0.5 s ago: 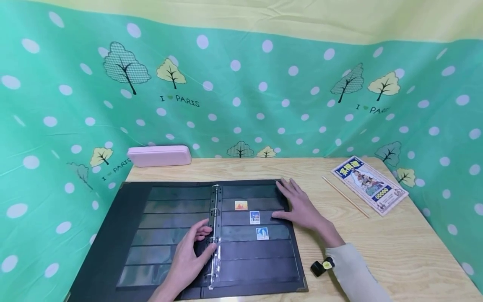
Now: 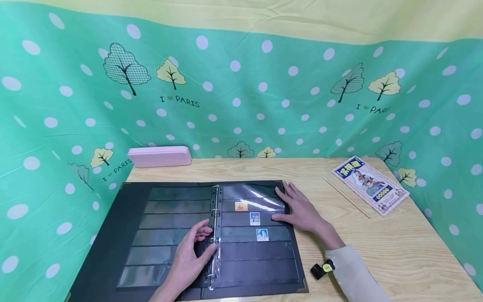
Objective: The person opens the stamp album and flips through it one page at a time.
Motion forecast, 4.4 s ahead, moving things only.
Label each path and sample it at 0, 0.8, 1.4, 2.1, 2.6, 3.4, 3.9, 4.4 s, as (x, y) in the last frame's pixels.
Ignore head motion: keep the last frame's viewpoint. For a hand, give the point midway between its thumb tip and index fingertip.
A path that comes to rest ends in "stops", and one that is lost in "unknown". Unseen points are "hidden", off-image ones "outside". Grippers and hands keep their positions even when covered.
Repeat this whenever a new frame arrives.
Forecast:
black album page with three stamps: (254, 232) (254, 232) (254, 229) (254, 228) (252, 227) (244, 225) (237, 222) (229, 221)
left hand: (209, 233) (209, 235) (207, 232) (173, 217) (215, 233) (256, 214) (244, 206) (225, 202)
right hand: (273, 203) (272, 198) (278, 189) (275, 190) (271, 193) (264, 205) (264, 207) (252, 222)

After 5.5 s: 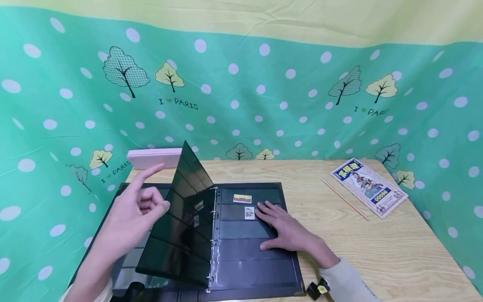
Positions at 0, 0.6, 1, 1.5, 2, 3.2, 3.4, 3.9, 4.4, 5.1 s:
black album page with three stamps: (189, 221) (168, 230) (169, 236) stops
left hand: (161, 183) (122, 210) (124, 223) (134, 227) (186, 218) (207, 230) (209, 237) stops

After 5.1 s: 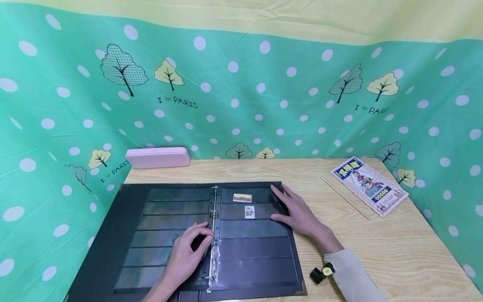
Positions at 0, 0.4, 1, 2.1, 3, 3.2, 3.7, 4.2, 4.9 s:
black album page with yellow and white stamps: (253, 234) (253, 234) (253, 234) (253, 234) (253, 231) (253, 231) (253, 231) (248, 228) (239, 226)
right hand: (269, 202) (269, 203) (270, 202) (268, 202) (278, 189) (280, 188) (278, 189) (272, 195) (254, 217)

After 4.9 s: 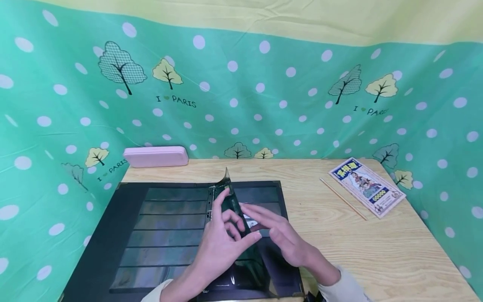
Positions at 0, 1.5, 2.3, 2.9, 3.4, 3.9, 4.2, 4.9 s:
black album page with yellow and white stamps: (237, 226) (191, 224) (178, 223) (165, 235) (170, 237) stops
left hand: (241, 210) (167, 182) (153, 177) (121, 208) (130, 224) (180, 222) (208, 228) (208, 235)

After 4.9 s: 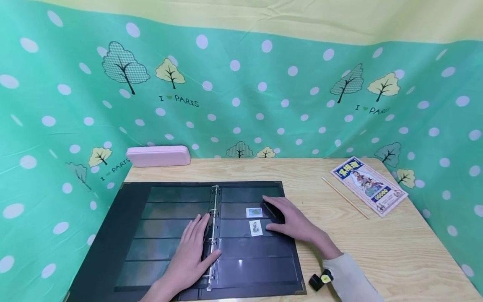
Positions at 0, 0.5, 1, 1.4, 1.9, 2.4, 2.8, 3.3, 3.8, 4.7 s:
black album page with pale blue and white stamps: (254, 233) (254, 233) (254, 232) (254, 232) (254, 229) (250, 223) (244, 223) (233, 225) (232, 222) (189, 222)
left hand: (211, 233) (211, 233) (211, 233) (205, 228) (199, 224) (210, 226) (229, 226) (232, 205) (213, 202) (148, 184)
right hand: (262, 212) (269, 200) (268, 202) (268, 201) (273, 191) (277, 188) (266, 201) (262, 216) (263, 214) (252, 232)

